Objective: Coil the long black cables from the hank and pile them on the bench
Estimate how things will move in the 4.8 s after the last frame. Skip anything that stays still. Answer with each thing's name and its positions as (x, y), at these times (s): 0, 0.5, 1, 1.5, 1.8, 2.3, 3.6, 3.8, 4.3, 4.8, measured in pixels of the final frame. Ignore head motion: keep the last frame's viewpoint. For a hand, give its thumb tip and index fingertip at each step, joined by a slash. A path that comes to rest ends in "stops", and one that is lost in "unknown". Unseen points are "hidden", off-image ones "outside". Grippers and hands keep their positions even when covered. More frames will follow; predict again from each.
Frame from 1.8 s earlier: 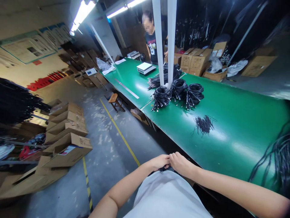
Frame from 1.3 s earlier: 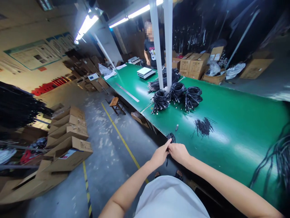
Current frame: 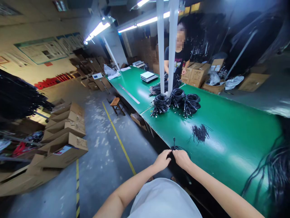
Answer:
black cable: (178, 153) (177, 151) (186, 151) (189, 147) (192, 128) (192, 100) hidden hidden hidden hidden
black cable: hidden hidden hidden hidden hidden hidden hidden (250, 207) (220, 195) (208, 182)
left hand: (172, 159)/(173, 150) (178, 159)/(178, 158) (187, 152)/(183, 154) (184, 140)/(183, 144) (186, 122)/(186, 125) (190, 97)/(188, 97) (183, 183)/(184, 183) outside/(198, 211) outside outside

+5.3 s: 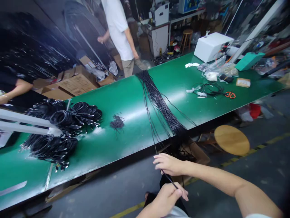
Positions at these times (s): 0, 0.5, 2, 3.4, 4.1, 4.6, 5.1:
black cable: (159, 159) (195, 150) outside outside outside outside outside
left hand: (179, 189)/(187, 201) (193, 170)/(194, 176) outside outside outside outside outside
right hand: (163, 161)/(159, 163) (198, 117)/(193, 121) outside unknown

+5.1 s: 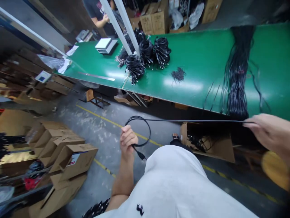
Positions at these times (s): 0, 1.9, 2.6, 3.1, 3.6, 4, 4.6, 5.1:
black cable: (140, 129) (145, 135) (158, 143) (160, 140) (145, 137) (141, 135) (161, 147) (153, 135)
left hand: (125, 128)/(125, 133) (133, 127)/(138, 131) (148, 139)/(154, 139) (168, 145)/(170, 148) (128, 132)/(133, 126) (149, 133)/(151, 131) (168, 153)/(169, 157) (153, 134)/(154, 137)

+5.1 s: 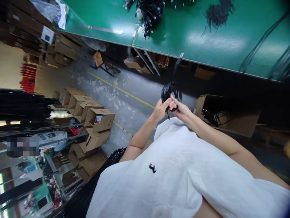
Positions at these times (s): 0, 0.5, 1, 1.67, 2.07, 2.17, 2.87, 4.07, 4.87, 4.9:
black cable: (171, 97) (171, 114) (168, 102) (172, 61) (177, 49) (179, 48) (169, 64) (168, 64) (170, 66) (169, 67)
black twist tie: hidden hidden hidden (223, 32) (232, 33) (223, 41) (171, 64) (168, 61) hidden hidden
left hand: (171, 95)/(172, 100) (167, 105)/(165, 115) (165, 101)/(168, 103) (169, 54)/(167, 65) (174, 44)/(174, 52) (175, 43)/(175, 49) (165, 54)/(166, 59) (168, 55)/(167, 61) (173, 54)/(170, 60) (173, 54)/(171, 59)

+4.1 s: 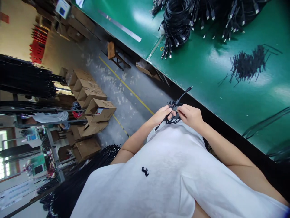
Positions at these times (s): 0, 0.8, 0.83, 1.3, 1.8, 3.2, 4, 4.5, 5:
black cable: (174, 113) (175, 115) (175, 115) (177, 111) (175, 103) (174, 84) (188, 78) (206, 72) (198, 60)
left hand: (176, 108)/(175, 110) (182, 108)/(178, 109) (182, 108)/(179, 107) (179, 105)/(182, 96) (173, 108)/(181, 96) (182, 90)/(185, 89) (172, 80)/(175, 79) (199, 72)/(203, 70) (177, 92)/(178, 90)
right hand: (179, 111)/(178, 112) (178, 110)/(177, 111) (178, 110)/(178, 111) (180, 105)/(180, 106) (174, 104)/(176, 105) (181, 92)/(183, 98) (206, 97)/(201, 102) (191, 90)/(191, 88) (187, 68)/(188, 67)

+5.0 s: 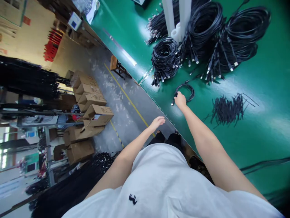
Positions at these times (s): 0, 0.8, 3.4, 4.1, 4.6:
black cable: hidden hidden (134, 157) (133, 182) (129, 174)
left hand: (163, 120)/(165, 118) (151, 128)/(152, 128) (135, 162)/(138, 161) (130, 180)/(131, 188) (132, 173)/(137, 173)
right hand: (175, 98)/(177, 95) (176, 147)/(175, 146) (164, 195)/(167, 200) (147, 179)/(150, 173) unknown

